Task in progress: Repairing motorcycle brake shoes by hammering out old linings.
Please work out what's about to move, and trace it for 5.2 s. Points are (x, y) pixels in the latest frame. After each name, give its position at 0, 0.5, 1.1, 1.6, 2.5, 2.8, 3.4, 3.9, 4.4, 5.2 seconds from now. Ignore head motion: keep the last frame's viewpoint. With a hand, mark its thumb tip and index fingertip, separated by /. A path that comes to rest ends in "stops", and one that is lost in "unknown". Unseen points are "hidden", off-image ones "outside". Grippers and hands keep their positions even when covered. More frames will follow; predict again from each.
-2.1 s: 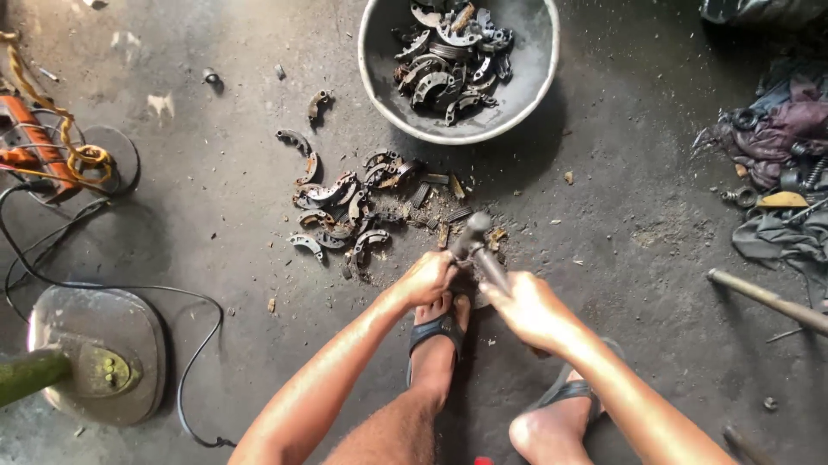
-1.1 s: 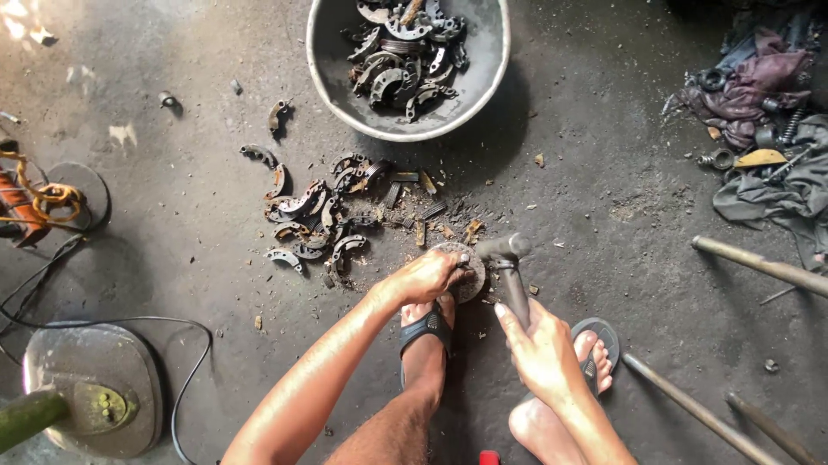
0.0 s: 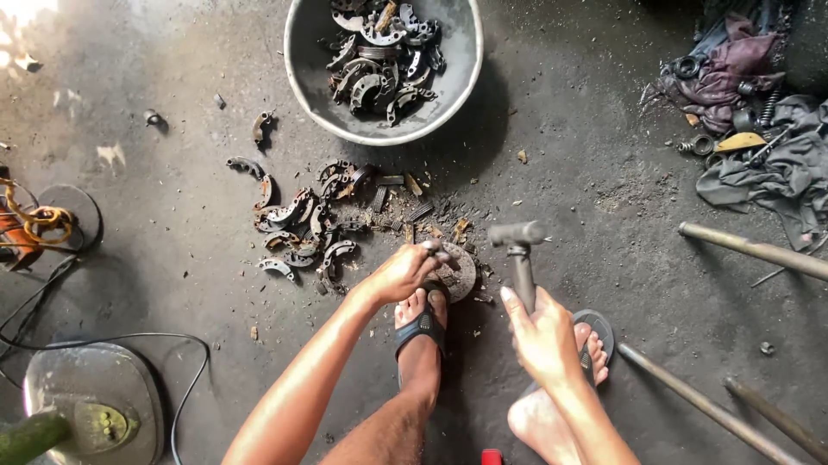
ball-peen hammer: (521, 262) (523, 262) (522, 255) (522, 253) (531, 240) (538, 240) (540, 236) (542, 237) (545, 237) (547, 247)
steel chisel: (431, 251) (379, 264) (388, 293) (391, 317) (322, 301) (266, 303) (255, 274) (264, 245) (276, 294) (325, 316)
dark curved brake shoe: (439, 267) (392, 288) (403, 291) (413, 310) hidden hidden hidden hidden hidden hidden
light gray brake shoe: (277, 266) (277, 266) (277, 266) (277, 266) (277, 266) (277, 266) (269, 271) (289, 271) (293, 281) (349, 294)
left hand: (440, 258)/(440, 256) (388, 267)/(387, 260) (396, 300)/(400, 286) (406, 320)/(401, 306) (336, 314)/(342, 301) (267, 297)/(274, 300) (270, 273)/(248, 266) (276, 248)/(262, 238) (290, 299)/(274, 286) (343, 311)/(328, 298)
right hand: (506, 293)/(518, 314) (519, 282)/(539, 296) (523, 276)/(544, 279) (526, 277)/(546, 277) (536, 263)/(560, 260) (544, 264)/(570, 266) (543, 260)/(572, 267) (545, 264)/(573, 269) (551, 262)/(580, 268) (562, 272)/(577, 264)

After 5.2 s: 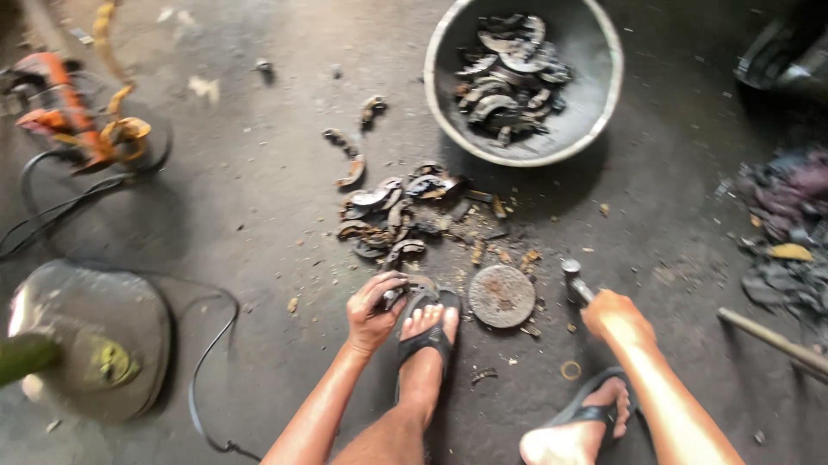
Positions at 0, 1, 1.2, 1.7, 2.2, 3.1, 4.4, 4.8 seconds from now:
ball-peen hammer: (580, 287) (533, 324) (516, 322) (521, 318) (509, 324) (510, 329) (505, 296) (505, 295)
steel chisel: (391, 297) (477, 312) (477, 314) (479, 316) (476, 316) (473, 318) (459, 297) (463, 297)
light gray brake shoe: (418, 282) (483, 294) (483, 295) (483, 295) (481, 296) (482, 295) (473, 294) (475, 298)
left hand: (407, 296)/(401, 280) (476, 319)/(476, 298) (471, 325)/(475, 302) (473, 325)/(478, 301) (472, 325)/(476, 301) (476, 324)/(478, 299) (468, 303)/(466, 287) (471, 306)/(465, 293)
right hand: (591, 311)/(601, 308) (521, 336)/(528, 335) (510, 332)/(514, 339) (504, 330)/(500, 342) (495, 330)/(492, 347) (498, 338)/(497, 355) (501, 314)/(514, 322) (500, 311)/(508, 312)

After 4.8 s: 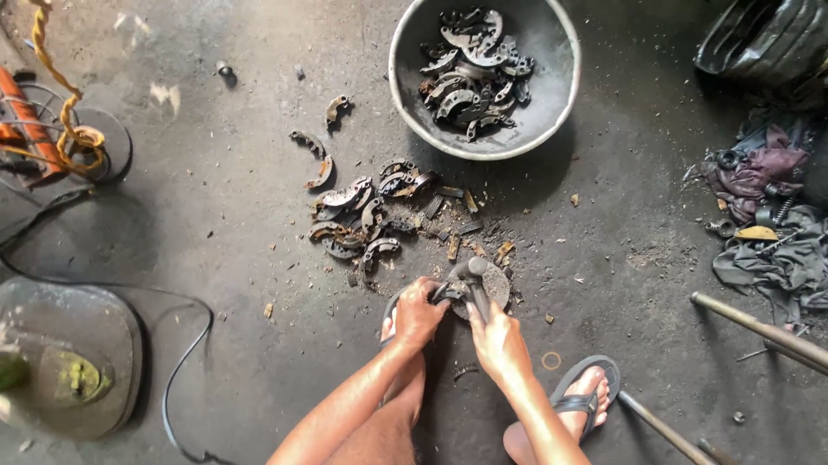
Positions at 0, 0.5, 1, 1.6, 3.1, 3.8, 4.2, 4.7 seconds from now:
ball-peen hammer: (477, 289) (502, 300) (551, 274) (523, 281) (529, 278) stops
steel chisel: (439, 293) (434, 298) (416, 328) (430, 313) (336, 276) (344, 276) (380, 328) (390, 276)
light gray brake shoe: (452, 293) (454, 292) (449, 318) (454, 309) (464, 13) stops
rusty curved brake shoe: hidden hidden hidden hidden hidden (360, 262) (391, 282) (380, 278)
left hand: (447, 302)/(440, 289) (444, 301)/(441, 289) (441, 322)/(433, 312) (439, 324)/(443, 317) (347, 271)/(340, 262) (357, 270)/(353, 259) (374, 282)/(389, 289) (393, 281)/(386, 272)
right hand: (473, 305)/(482, 306) (489, 315)/(504, 329) (552, 293)/(564, 296) (545, 307)/(542, 295) (552, 295)/(552, 290) (555, 293)/(556, 290) (552, 289)/(552, 284) (556, 291)/(557, 289)

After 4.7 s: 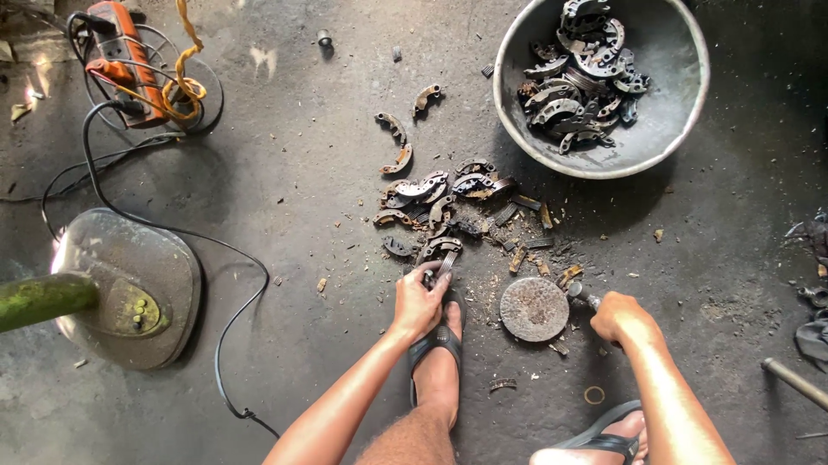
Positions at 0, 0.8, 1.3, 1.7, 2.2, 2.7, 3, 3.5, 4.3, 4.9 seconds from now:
ball-peen hammer: (587, 298) (607, 343) (593, 353) (553, 329) (580, 355) (553, 337) (545, 341) (564, 334) (539, 331) (545, 327)
steel chisel: (444, 269) (515, 305) (506, 305) stops
rusty curved brake shoe: (433, 269) (530, 306) (525, 307) (525, 308) stops
left hand: (447, 275)/(440, 264) (525, 315)/(519, 293) (511, 309)/(510, 289) (510, 310)/(512, 290) (511, 308)/(514, 289) (510, 312)/(514, 293) stops
right hand: (610, 322)/(610, 321) (586, 339)/(597, 356) (576, 349)/(579, 362) (542, 348)/(549, 356) (552, 368)/(551, 376) (541, 357)/(547, 365) (544, 354)/(555, 355) (546, 354)/(554, 360) (539, 350)/(550, 357) (537, 352)/(549, 362)

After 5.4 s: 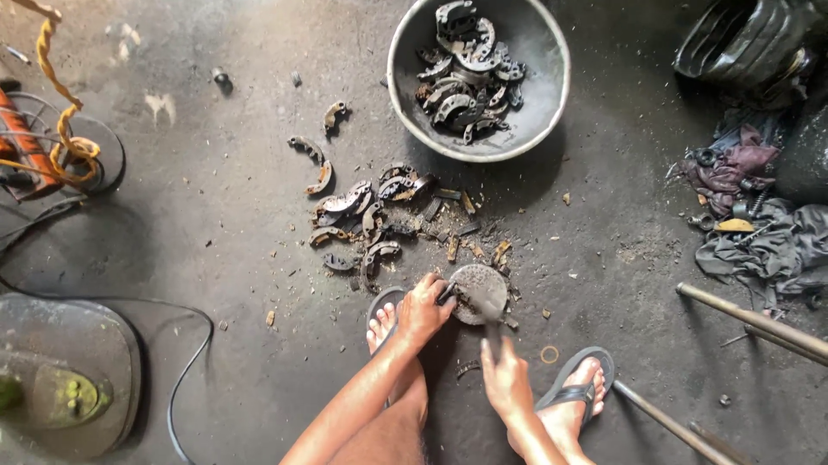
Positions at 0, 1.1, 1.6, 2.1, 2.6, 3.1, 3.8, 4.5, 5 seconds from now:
ball-peen hammer: (492, 329) (502, 323) (502, 331) (499, 312) (485, 320) (497, 335) (482, 315) (485, 294) (500, 325)
steel chisel: (445, 293) (453, 313) (456, 315) (456, 312) (455, 310) (453, 310) stops
left hand: (453, 303)/(447, 287) (457, 319)/(458, 300) (456, 323)/(457, 307) (457, 320)/(456, 305) stops
right hand: (487, 342)/(498, 338) (490, 343)/(496, 350) (488, 336)/(489, 344) (483, 330)/(486, 345) (481, 334)/(484, 342) (476, 342)/(477, 352) (477, 329)/(481, 336) (478, 314)/(484, 318) (479, 334)/(481, 338)

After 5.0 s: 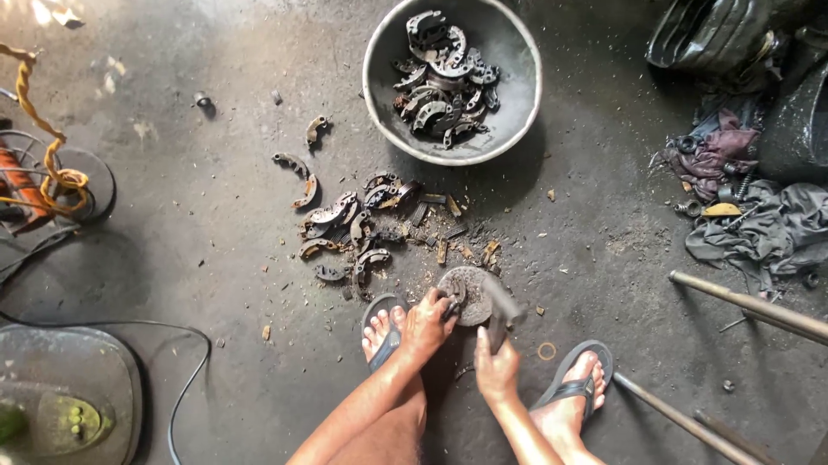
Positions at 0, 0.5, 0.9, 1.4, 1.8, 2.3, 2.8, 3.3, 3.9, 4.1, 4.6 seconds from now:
ball-peen hammer: (498, 319) (488, 320) (474, 326) (552, 276) (535, 254) (542, 259) (555, 265) (553, 271) (549, 304) (553, 309) (553, 324)
steel chisel: (448, 311) (445, 311) (445, 308) (441, 300) (444, 280) (449, 273) (451, 278) (487, 263) (501, 284) (501, 291) (503, 294)
rusty curved brake shoe: (458, 296) (453, 297) (453, 301) (461, 293) (472, 291) (483, 293) (481, 292) (481, 292) hidden hidden hidden
left hand: (454, 317)/(450, 300) (452, 316)/(445, 302) (452, 318)/(444, 305) (450, 308)/(450, 287) (452, 286)/(443, 273) (453, 287)/(445, 276) (440, 289)/(445, 274) (491, 269)/(494, 253) (499, 292)/(512, 279) (495, 294)/(509, 284) (495, 293)/(509, 288)
right hand: (477, 330)/(480, 333) (470, 336)/(475, 349) (470, 340)/(475, 347) (552, 289)/(566, 301) (538, 271)/(548, 276) (548, 279)/(552, 282) (559, 284)/(570, 292) (554, 285)/(567, 298) (546, 322)/(550, 339) (548, 327)/(548, 340) (546, 340)/(542, 355)

